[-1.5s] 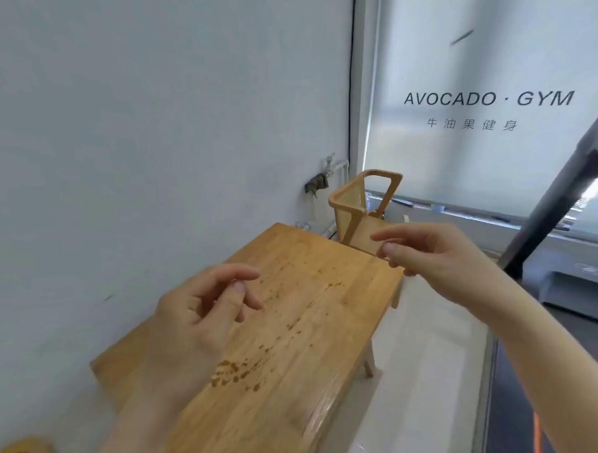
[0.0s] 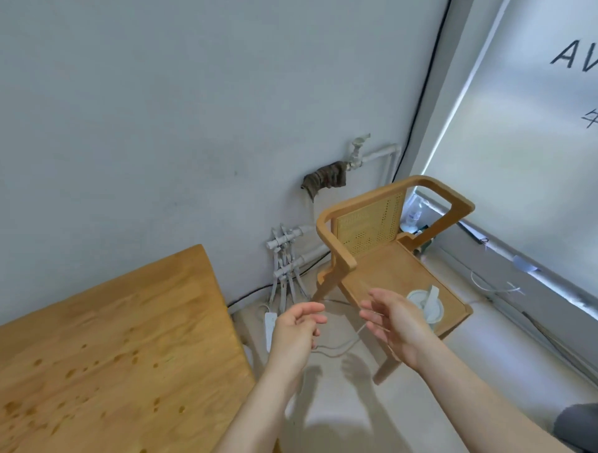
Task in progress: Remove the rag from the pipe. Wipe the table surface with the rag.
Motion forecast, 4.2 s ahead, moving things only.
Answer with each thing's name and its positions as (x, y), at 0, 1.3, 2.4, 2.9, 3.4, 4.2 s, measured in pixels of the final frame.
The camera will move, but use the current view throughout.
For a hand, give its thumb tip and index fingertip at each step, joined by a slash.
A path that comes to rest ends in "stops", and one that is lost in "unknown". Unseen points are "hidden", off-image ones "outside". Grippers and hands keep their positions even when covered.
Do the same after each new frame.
gray striped rag: (325, 177) (326, 170) (374, 194) (276, 364) outside outside
left hand: (310, 326)/(324, 311) (316, 185)/(318, 179) (337, 134)/(357, 142) (194, 364)/(212, 368) outside outside
right hand: (373, 296)/(366, 293) (338, 174)/(336, 182) (380, 163)/(360, 155) (327, 347)/(320, 355) (195, 450)/(188, 450) outside

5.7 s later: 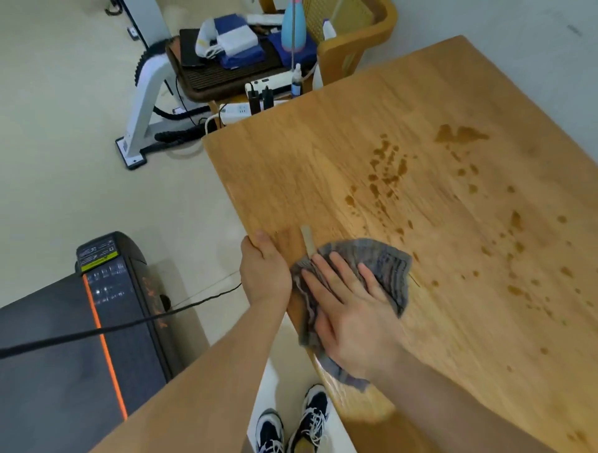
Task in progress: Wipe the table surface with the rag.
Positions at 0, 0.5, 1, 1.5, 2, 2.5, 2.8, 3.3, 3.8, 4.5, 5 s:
gray striped rag: (350, 299) (342, 301) (279, 200) (320, 124) (338, 114) (327, 111) (291, 177) (294, 174) (336, 218) (340, 211) (327, 197)
left hand: (253, 230)/(267, 237) (255, 227)/(266, 228) (229, 169)/(228, 162) (236, 124)/(240, 135) (238, 125)/(244, 130) (238, 124)/(245, 130) (238, 126)/(243, 128) (240, 129)/(241, 124) (306, 164)/(307, 139) (301, 165)/(308, 138) (299, 150)/(311, 137)
right hand: (318, 305)/(308, 271) (312, 316)/(302, 280) (247, 203)/(251, 179) (298, 113)/(306, 93) (319, 101)/(329, 82) (306, 99)/(316, 84) (268, 179)/(270, 160) (272, 165)/(282, 148) (308, 199)/(328, 177) (308, 196)/(317, 174) (298, 183)/(305, 164)

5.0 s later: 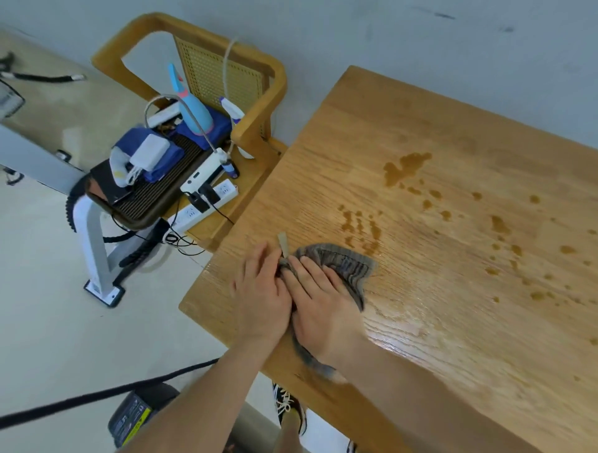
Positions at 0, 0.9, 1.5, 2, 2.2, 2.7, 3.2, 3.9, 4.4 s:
gray striped rag: (325, 297) (298, 254) (301, 259) (288, 229) (310, 273) (295, 267) (307, 279) (282, 266) (332, 285)
left hand: (277, 272)/(278, 246) (241, 209)/(244, 218) (239, 210)/(242, 220) (241, 210)/(245, 221) (239, 210)/(242, 221) (240, 210)/(242, 222) (240, 210)/(242, 222) (240, 211)/(241, 224) (248, 219)/(246, 203)
right hand: (292, 302)/(286, 273) (272, 256)/(272, 228) (286, 266)/(271, 249) (262, 230)/(265, 206) (284, 274)/(282, 250) (270, 271)/(276, 237) (284, 270)/(290, 247) (256, 262)/(267, 233) (305, 279)/(315, 251)

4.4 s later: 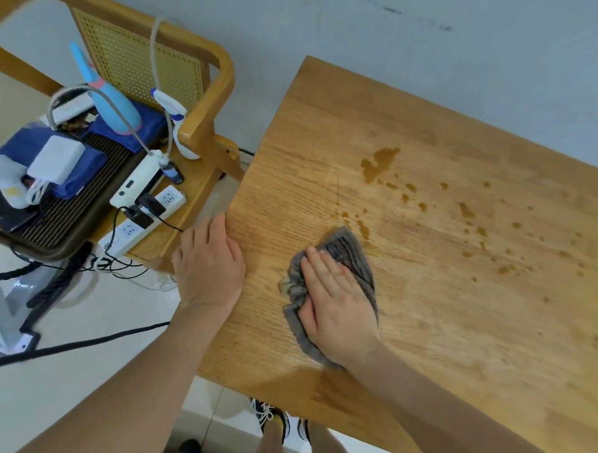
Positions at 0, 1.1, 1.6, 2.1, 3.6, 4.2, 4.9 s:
gray striped rag: (332, 294) (395, 309) (339, 291) (316, 205) (297, 166) (304, 168) (325, 99)
left hand: (226, 236)/(217, 217) (265, 244)/(253, 215) (263, 247)/(252, 218) (263, 248)/(253, 221) (238, 188)/(242, 207) (245, 190)/(240, 177) (289, 153)/(277, 124)
right hand: (303, 294)/(306, 260) (373, 313)/(361, 279) (325, 304)/(308, 272) (299, 206)/(292, 179) (280, 160)/(283, 137) (286, 163)/(289, 140) (311, 83)/(325, 67)

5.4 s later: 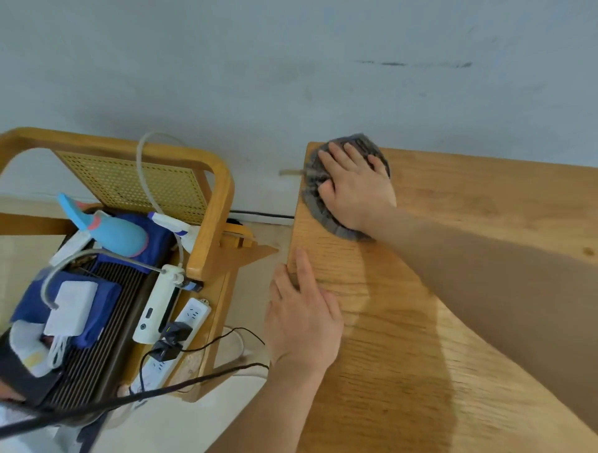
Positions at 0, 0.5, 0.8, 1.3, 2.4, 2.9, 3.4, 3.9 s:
gray striped rag: (346, 185) (363, 195) (373, 238) (391, 222) (401, 316) (419, 214) (431, 281) (462, 342)
left hand: (322, 285)/(299, 242) (321, 285)/(301, 243) (320, 288)/(299, 247) (323, 285)/(300, 246) (318, 285)/(302, 248) (319, 282)/(305, 244) (325, 290)/(312, 254) (371, 307)/(351, 265)
right hand: (327, 180)/(325, 152) (342, 193)/(338, 163) (350, 234)/(356, 199) (371, 221)/(372, 190) (375, 318)/(373, 272) (400, 207)/(405, 177) (408, 279)/(409, 239) (433, 339)/(431, 292)

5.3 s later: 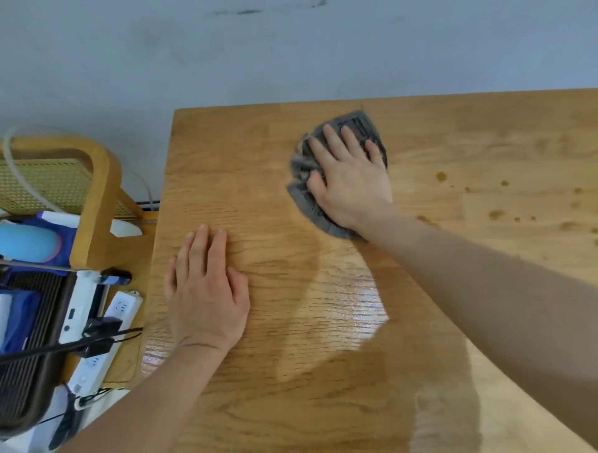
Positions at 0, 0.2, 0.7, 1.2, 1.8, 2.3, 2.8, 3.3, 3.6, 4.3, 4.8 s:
gray striped rag: (338, 173) (318, 297) (260, 175) (288, 311) (302, 345) (335, 400) outside outside (375, 369) (371, 301) (375, 310)
left hand: (231, 267)/(218, 232) (229, 269)/(217, 234) (231, 268)/(219, 232) (232, 273)/(220, 238) (230, 272)/(225, 238) (298, 322)/(294, 279) (345, 366)/(338, 316) (335, 266)/(310, 224) (323, 256)/(308, 215) (317, 257)/(308, 216) (316, 250)/(311, 216)
right hand: (312, 171)/(313, 139) (293, 310)/(281, 271) (236, 173)/(234, 142) (258, 311)/(266, 270) (283, 344)/(290, 300) (307, 404)/(318, 353) outside/(511, 426) (591, 427)/outside (349, 370)/(351, 320) (345, 299)/(351, 257) (349, 313)/(352, 268)

